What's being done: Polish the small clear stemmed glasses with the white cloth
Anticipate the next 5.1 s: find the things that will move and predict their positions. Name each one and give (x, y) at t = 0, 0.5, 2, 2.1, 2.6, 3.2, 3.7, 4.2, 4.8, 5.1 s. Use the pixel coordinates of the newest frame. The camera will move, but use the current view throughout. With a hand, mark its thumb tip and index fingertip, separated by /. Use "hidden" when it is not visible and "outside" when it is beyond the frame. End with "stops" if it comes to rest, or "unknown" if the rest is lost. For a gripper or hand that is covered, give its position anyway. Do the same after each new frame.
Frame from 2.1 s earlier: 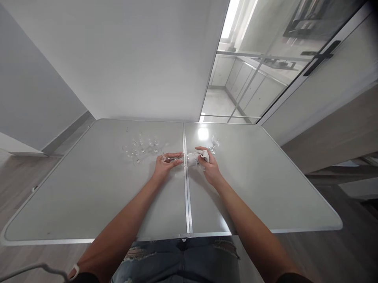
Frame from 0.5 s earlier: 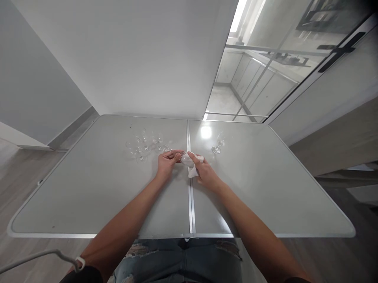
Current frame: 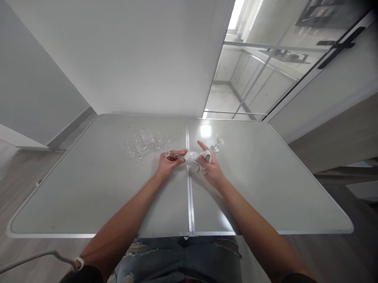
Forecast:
white cloth: (198, 159) (194, 162) (212, 153) (213, 153) (211, 153) (208, 153) (207, 157) (198, 155) (202, 158) (202, 161)
small clear stemmed glass: (186, 157) (185, 156) (195, 154) (196, 155) (195, 152) (190, 148) (193, 150) (191, 150) (200, 157) (198, 158)
left hand: (185, 160)/(184, 154) (181, 154)/(183, 151) (187, 159)/(183, 157) (189, 161)/(186, 156) (188, 157)/(188, 161) (181, 154)/(183, 159) (186, 156)/(186, 161) (188, 158)/(186, 163) (197, 167)/(190, 173) (197, 168)/(189, 173)
right hand: (201, 155)/(199, 143) (191, 168)/(194, 145) (208, 152)/(210, 144) (209, 151)/(211, 146) (223, 147)/(220, 141) (223, 147)/(216, 143) (225, 148)/(207, 145) (218, 149)/(204, 141) (206, 161)/(206, 150) (205, 154)/(205, 151)

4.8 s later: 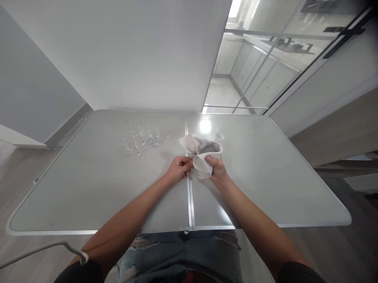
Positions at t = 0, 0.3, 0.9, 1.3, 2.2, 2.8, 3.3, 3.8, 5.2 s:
white cloth: (201, 154) (202, 157) (202, 157) (196, 161) (196, 158) (204, 152) (188, 163) (189, 174) (187, 166)
small clear stemmed glass: (200, 153) (198, 154) (198, 155) (197, 162) (197, 158) (201, 156) (195, 152) (185, 152) (182, 153)
left hand: (196, 163)/(189, 169) (197, 163)/(189, 169) (196, 163)/(188, 169) (188, 168)/(188, 173) (190, 161)/(185, 168) (195, 161)/(190, 166) (194, 161)/(194, 161) (182, 152)/(188, 145) (183, 152)/(182, 144)
right hand: (205, 157)/(206, 146) (205, 149)/(204, 147) (205, 149)/(205, 146) (195, 162)/(196, 162) (195, 157)/(191, 150) (219, 142)/(207, 142) (191, 158)/(192, 151) (189, 159)/(189, 164) (185, 165)/(187, 162)

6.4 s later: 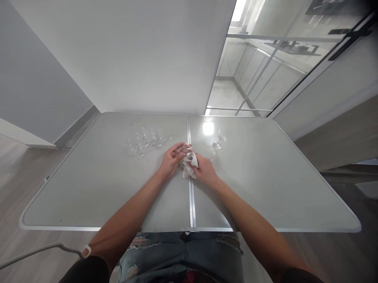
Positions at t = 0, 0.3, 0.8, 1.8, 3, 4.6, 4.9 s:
white cloth: (190, 167) (195, 178) (205, 155) (195, 160) (194, 161) (235, 151) (249, 151)
small clear stemmed glass: (185, 153) (187, 156) (174, 149) (177, 160) (174, 153) (286, 152) (295, 138)
left hand: (184, 154)/(185, 144) (182, 158)/(189, 149) (182, 153)/(173, 142) (192, 159)/(187, 157) (186, 152)/(182, 151) (187, 153)/(188, 150) (186, 152)/(189, 153)
right hand: (187, 164)/(189, 162) (191, 166)/(190, 168) (214, 147)/(212, 146) (202, 150)/(190, 150) (198, 152)/(192, 151) (250, 140)/(244, 139) (262, 139)/(260, 140)

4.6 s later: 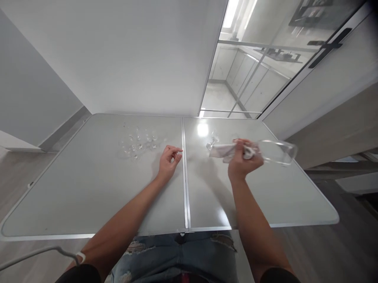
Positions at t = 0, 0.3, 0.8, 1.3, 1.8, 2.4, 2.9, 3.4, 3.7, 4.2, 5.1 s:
white cloth: (227, 152) (241, 152) (223, 159) (221, 158) (220, 160) (219, 173) (199, 176) (193, 162) (197, 152) (193, 157) (196, 161)
small clear stemmed glass: (272, 153) (281, 139) (229, 141) (227, 139) stops
small clear stemmed glass: (153, 141) (153, 141) (153, 141) (153, 141) (153, 141) (153, 141) (152, 144) (166, 144) (177, 146) (184, 154) (191, 162)
left hand: (181, 154)/(183, 152) (180, 154)/(184, 155) (180, 154)/(184, 156) (181, 154)/(185, 157) (178, 152)/(180, 156) (159, 147)/(151, 144) (163, 144)/(150, 137) (170, 146)/(164, 137) (181, 152)/(173, 140) (185, 159)/(181, 148) (190, 167)/(189, 158)
right hand: (241, 142)/(236, 140) (253, 141)/(251, 141) (224, 147)/(226, 147) (223, 146)/(224, 145) (221, 146)/(223, 146) (215, 156)/(218, 160) (196, 160)/(200, 170) (203, 145)/(199, 151) (200, 150)/(195, 148) (190, 160)/(194, 144) (200, 156)/(191, 150)

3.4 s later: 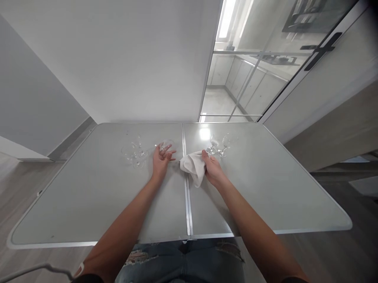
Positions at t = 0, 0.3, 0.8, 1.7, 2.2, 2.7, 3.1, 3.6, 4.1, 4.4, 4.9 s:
white cloth: (194, 167) (197, 156) (193, 161) (196, 166) (195, 164) (197, 164) (195, 166) (197, 166) (193, 162) (196, 169) (199, 167)
small clear stemmed glass: (166, 149) (177, 151) (184, 159) (190, 167) (188, 164) (191, 165) (190, 167) (191, 167) (188, 164) (190, 169) (194, 167)
left hand: (171, 151)/(165, 143) (181, 157)/(174, 145) (186, 164)/(182, 153) (190, 171)/(190, 162) (189, 168)/(188, 158) (190, 170)/(188, 162) (191, 172)/(189, 162) (191, 172)/(188, 162) (189, 170)/(186, 160) (189, 175)/(187, 164) (192, 175)/(191, 163)
right hand: (203, 150)/(199, 155) (199, 154)/(195, 152) (190, 164)/(193, 149) (200, 160)/(191, 155) (199, 157)/(193, 147) (201, 162)/(192, 153) (199, 160)/(191, 152) (200, 158)/(194, 148) (199, 158)/(194, 150) (198, 160)/(190, 158) (199, 165)/(196, 165)

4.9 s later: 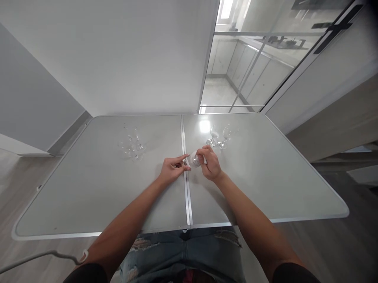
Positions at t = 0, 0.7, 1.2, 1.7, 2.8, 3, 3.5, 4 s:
white cloth: (198, 160) (193, 148) (195, 149) (196, 154) (198, 160) (202, 157) (200, 156) (196, 162)
small clear stemmed glass: (193, 160) (188, 155) (189, 152) (192, 152) (195, 163) (198, 160) (196, 154) (192, 171)
left hand: (191, 168)/(190, 156) (185, 155)/(187, 149) (184, 156)/(186, 158) (190, 160)/(186, 162) (184, 164)/(187, 166) (187, 164)/(187, 165) (188, 157)/(186, 160) (192, 172)/(191, 171)
right hand: (198, 158)/(195, 158) (205, 144)/(197, 137) (198, 151)/(195, 139) (200, 149)/(195, 143) (200, 146)/(193, 156) (213, 141)/(201, 147) (216, 141)/(201, 141) (199, 163)/(193, 164)

